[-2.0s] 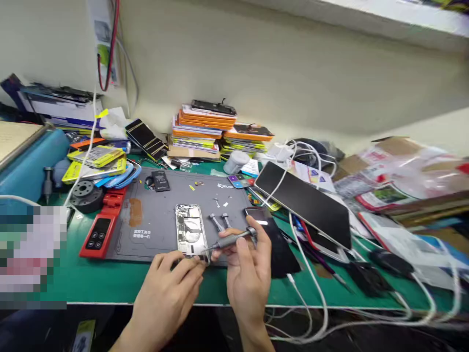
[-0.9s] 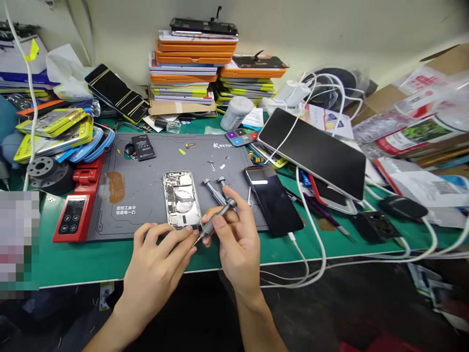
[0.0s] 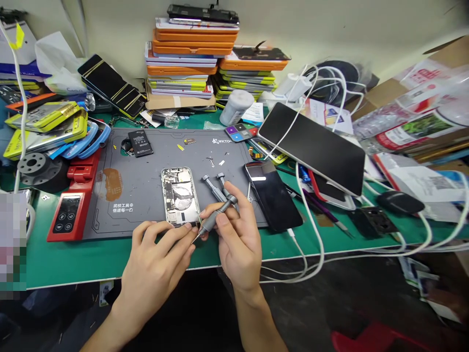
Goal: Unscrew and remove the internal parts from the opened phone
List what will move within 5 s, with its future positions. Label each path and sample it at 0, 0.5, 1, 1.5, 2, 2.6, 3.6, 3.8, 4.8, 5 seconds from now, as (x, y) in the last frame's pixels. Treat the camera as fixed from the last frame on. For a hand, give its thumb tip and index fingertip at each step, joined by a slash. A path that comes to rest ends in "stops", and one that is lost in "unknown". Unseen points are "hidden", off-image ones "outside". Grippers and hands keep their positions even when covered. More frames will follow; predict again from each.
grey precision screwdriver: (215, 216) (215, 218) (214, 218) (216, 217) (226, 215) (218, 214) (213, 217) (212, 217) (146, 209) (147, 209)
left hand: (188, 241)/(197, 231) (188, 242)/(197, 231) (187, 242)/(197, 230) (189, 244)/(197, 230) (188, 244)/(196, 231) (185, 243)/(196, 230) (184, 248)/(193, 240) (185, 249)/(194, 241) (180, 250)/(179, 261) (180, 249)/(178, 262)
right hand: (221, 213)/(225, 186) (222, 212)/(224, 187) (222, 212)/(224, 187) (223, 211)/(224, 186) (214, 221)/(242, 207) (208, 218)/(228, 202) (219, 216)/(222, 206) (222, 217)/(221, 207) (149, 213)/(143, 213) (149, 210)/(143, 211)

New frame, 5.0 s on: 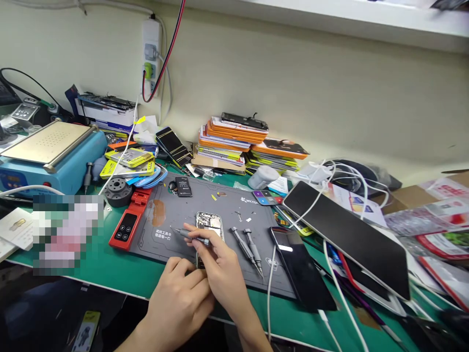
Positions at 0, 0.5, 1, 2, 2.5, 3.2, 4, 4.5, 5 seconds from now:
grey precision screwdriver: (192, 236) (255, 257) (244, 263) (240, 263) (239, 265) (240, 264) (241, 264) (252, 274) (238, 259)
left hand: (211, 283)/(207, 297) (217, 286)/(222, 279) (221, 284)/(223, 277) (214, 281)/(223, 279) (218, 284)/(222, 282) (217, 284)/(222, 285) (218, 284)/(225, 277) (220, 293)/(221, 284) (219, 290)/(220, 287)
right hand: (195, 237)/(188, 237) (267, 256)/(272, 235) (246, 258)/(257, 237) (243, 260)/(253, 238) (243, 259)/(251, 238) (243, 260)/(251, 237) (245, 260)/(251, 237) (237, 272)/(267, 268) (231, 263)/(249, 246)

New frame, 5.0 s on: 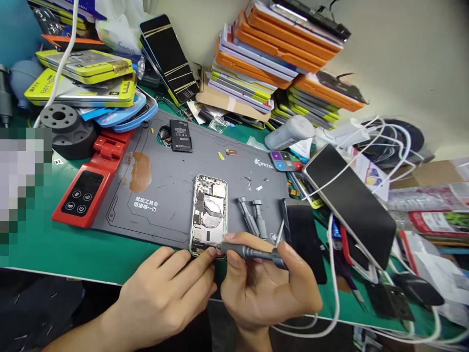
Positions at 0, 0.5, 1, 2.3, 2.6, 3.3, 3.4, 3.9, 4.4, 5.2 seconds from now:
grey precision screwdriver: (249, 252) (243, 251) (242, 254) (240, 258) (241, 256) (250, 242) (252, 242) (252, 246) stops
left hand: (210, 280)/(211, 271) (209, 276)/(209, 271) (212, 279)/(214, 267) (135, 195)/(138, 206) (213, 259)/(190, 265) (195, 252)/(197, 247) (195, 250)/(198, 246) (198, 254)/(207, 251) (204, 257)/(212, 254) (201, 257)/(214, 255)
right hand: (230, 247)/(285, 246) (246, 266)/(279, 255) (249, 256)/(275, 257) (235, 255)/(275, 257) (225, 254)/(273, 249) (256, 249)/(291, 215) (257, 250)/(288, 216) (255, 252)/(288, 221) (250, 252)/(279, 224) (256, 252)/(284, 227)

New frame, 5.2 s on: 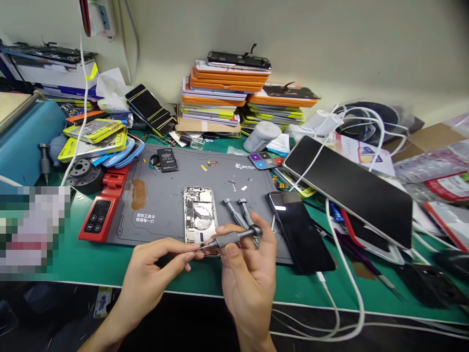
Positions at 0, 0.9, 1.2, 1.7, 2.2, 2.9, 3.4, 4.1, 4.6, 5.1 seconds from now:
grey precision screwdriver: (230, 239) (233, 240) (230, 240) (237, 239) (241, 250) (230, 250) (228, 254) (226, 255) (224, 248) (229, 242)
left hand: (192, 252)/(200, 249) (201, 261)/(207, 260) (201, 260)/(207, 261) (194, 258)/(205, 258) (163, 239)/(166, 270) (175, 248)/(175, 279) (172, 249)/(174, 262) (142, 203)/(150, 211) (172, 239)/(170, 258) (186, 255)/(188, 256)
right hand: (233, 241)/(252, 217) (237, 241)/(250, 215) (235, 241)/(246, 214) (247, 237)/(253, 208) (230, 255)/(258, 241) (220, 255)/(244, 243) (234, 249)/(248, 245) (233, 253)/(250, 254) (217, 249)/(238, 238) (237, 239)/(254, 212)

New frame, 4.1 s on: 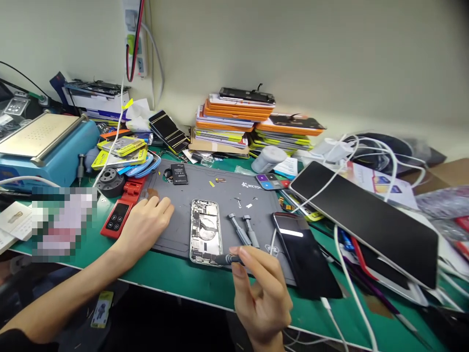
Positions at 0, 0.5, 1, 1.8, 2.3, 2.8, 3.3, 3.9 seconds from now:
grey precision screwdriver: (227, 259) (227, 254) (231, 250) (231, 252) (229, 253) (227, 253) (225, 253) (237, 258)
left hand: (157, 208)/(163, 216) (181, 240)/(178, 258) (192, 256)/(193, 258) (194, 254)/(198, 255) (195, 260)/(198, 263) (197, 261)/(199, 264) (197, 267)/(199, 269) (199, 262)/(195, 277)
right hand: (235, 261)/(246, 256) (221, 257)/(238, 243) (239, 247)/(255, 224) (234, 252)/(247, 228) (234, 253)/(244, 228) (234, 249)/(242, 229) (234, 250)/(240, 228) (245, 254)/(251, 230)

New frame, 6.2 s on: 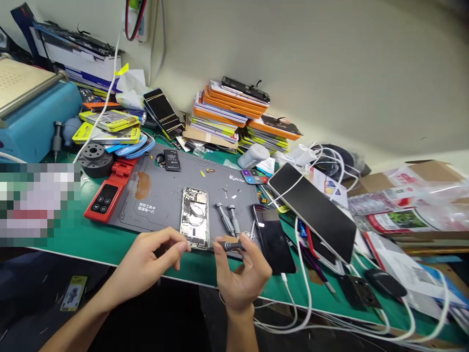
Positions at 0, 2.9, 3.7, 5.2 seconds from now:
left hand: (187, 243)/(185, 254) (197, 254)/(199, 235) (180, 234)/(186, 226) (163, 219)/(172, 218)

